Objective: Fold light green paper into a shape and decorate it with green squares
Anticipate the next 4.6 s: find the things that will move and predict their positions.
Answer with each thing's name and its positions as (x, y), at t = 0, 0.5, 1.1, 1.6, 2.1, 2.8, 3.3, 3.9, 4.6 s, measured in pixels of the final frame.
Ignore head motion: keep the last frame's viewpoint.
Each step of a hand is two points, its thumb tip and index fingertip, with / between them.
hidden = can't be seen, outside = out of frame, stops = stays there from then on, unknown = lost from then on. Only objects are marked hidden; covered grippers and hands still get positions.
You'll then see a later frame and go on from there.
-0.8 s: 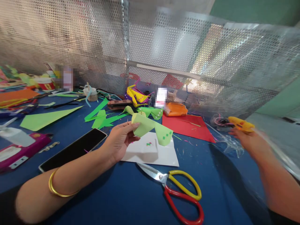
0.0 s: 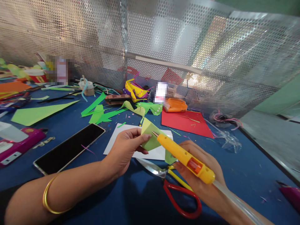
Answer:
right hand: (174, 160)/(177, 162) (174, 159)/(178, 162) (174, 158)/(180, 164) (174, 158)/(180, 163) (172, 158)/(181, 164) (173, 157)/(182, 163) (174, 158)/(183, 164) (174, 158)/(184, 165) (174, 157)/(186, 166)

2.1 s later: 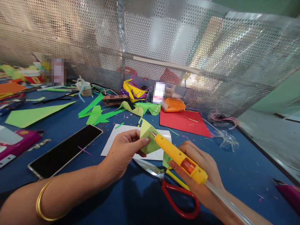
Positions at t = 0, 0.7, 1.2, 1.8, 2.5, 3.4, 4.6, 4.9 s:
light green folded paper with green squares: (151, 141) (152, 141) (152, 141) (152, 141) (152, 141) (152, 141) (149, 121) (145, 115)
yellow hot glue gun: (180, 158) (181, 158) (180, 158) (181, 158) (182, 158) (182, 158) (222, 134) (227, 131)
left hand: (153, 139)/(152, 141) (153, 139)/(152, 141) (153, 139)/(152, 141) (153, 139)/(151, 142) (153, 140)/(151, 142) (154, 139)/(152, 142) (141, 120)/(136, 118) (134, 113)/(131, 112)

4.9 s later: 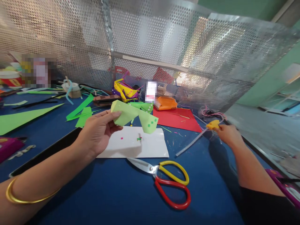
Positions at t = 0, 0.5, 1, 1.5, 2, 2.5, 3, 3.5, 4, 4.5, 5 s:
light green folded paper with green squares: (135, 114) (124, 109) (124, 111) (127, 112) (128, 112) (127, 112) (128, 113) (127, 112) (126, 111) (126, 111) (134, 124)
left hand: (123, 113)/(120, 112) (114, 107)/(110, 107) (115, 109)/(113, 109) (117, 111)/(114, 111) (118, 112)/(115, 112) (118, 112)/(114, 113) (118, 111)/(114, 113) (116, 111)/(114, 111) (116, 111)/(114, 111) (115, 110)/(112, 110) (131, 123)/(129, 125)
right hand: (214, 127)/(218, 133) (163, 130)/(161, 131) (139, 140)/(138, 140) (141, 134)/(141, 136) (140, 136)/(140, 138) (142, 135)/(141, 139) (142, 137)/(143, 139) (145, 134)/(144, 135) (138, 136)/(136, 136) (141, 131)/(139, 133) (140, 120)/(140, 123)

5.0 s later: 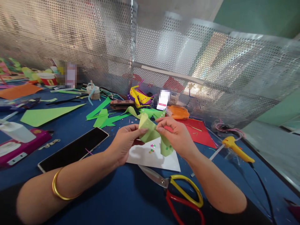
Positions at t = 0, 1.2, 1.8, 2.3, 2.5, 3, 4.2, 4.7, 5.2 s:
light green folded paper with green squares: (152, 131) (156, 134) (156, 133) (151, 130) (151, 130) (153, 132) (154, 135) (154, 142) (154, 145)
left hand: (150, 129)/(146, 131) (152, 132)/(144, 127) (156, 138)/(157, 137) (154, 136)/(154, 135) (153, 136)/(154, 137) (154, 135)/(154, 137) (149, 128)/(144, 129) (152, 132)/(149, 134) (154, 133)/(149, 138)
right hand: (158, 128)/(158, 130) (162, 129)/(162, 132) (160, 129)/(160, 132) (155, 132)/(154, 134) (154, 132)/(153, 135) (158, 129)/(156, 131) (158, 132)/(159, 135) (155, 135)/(156, 138) (154, 135)/(155, 138)

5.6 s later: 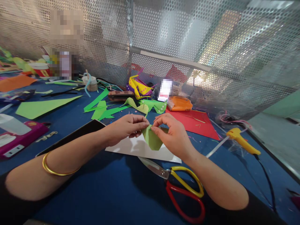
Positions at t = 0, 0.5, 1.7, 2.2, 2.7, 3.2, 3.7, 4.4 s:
light green folded paper with green squares: (154, 137) (154, 138) (155, 137) (155, 137) (155, 137) (157, 129) (160, 136) (160, 136)
small green paper square: hidden hidden (151, 127) (151, 127) (151, 127) (154, 121) (155, 122) (155, 123)
left hand: (153, 124)/(148, 130) (153, 125)/(148, 130) (153, 130)/(152, 126) (153, 131)/(152, 126) (153, 130)/(152, 126) (156, 127)/(154, 130) stops
right hand: (153, 127)/(155, 130) (154, 126)/(154, 124) (157, 126)/(155, 123) (157, 126)/(155, 123) (157, 126)/(155, 123) (161, 119)/(160, 117) (158, 121)/(159, 117) (158, 123)/(159, 118)

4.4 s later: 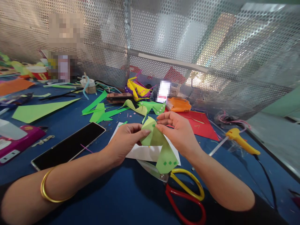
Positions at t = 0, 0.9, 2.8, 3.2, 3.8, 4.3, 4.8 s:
light green folded paper with green squares: (158, 139) (158, 139) (154, 131) (158, 136) (157, 139) stops
yellow hot glue gun: (240, 140) (240, 140) (247, 124) (224, 144) (190, 161) (188, 162) (188, 162)
small green paper square: (154, 126) (154, 127) (145, 116) (150, 121) (157, 127) stops
left hand: (153, 131)/(149, 137) (153, 131)/(151, 137) (145, 124)/(144, 123) (151, 129)/(152, 130) (157, 137)/(158, 139) (158, 138)/(159, 139) (158, 142)/(160, 140)
right hand: (156, 125)/(158, 120) (157, 126)/(156, 121) (241, 128)/(240, 132) (201, 155)/(193, 148) (179, 163)/(183, 167) stops

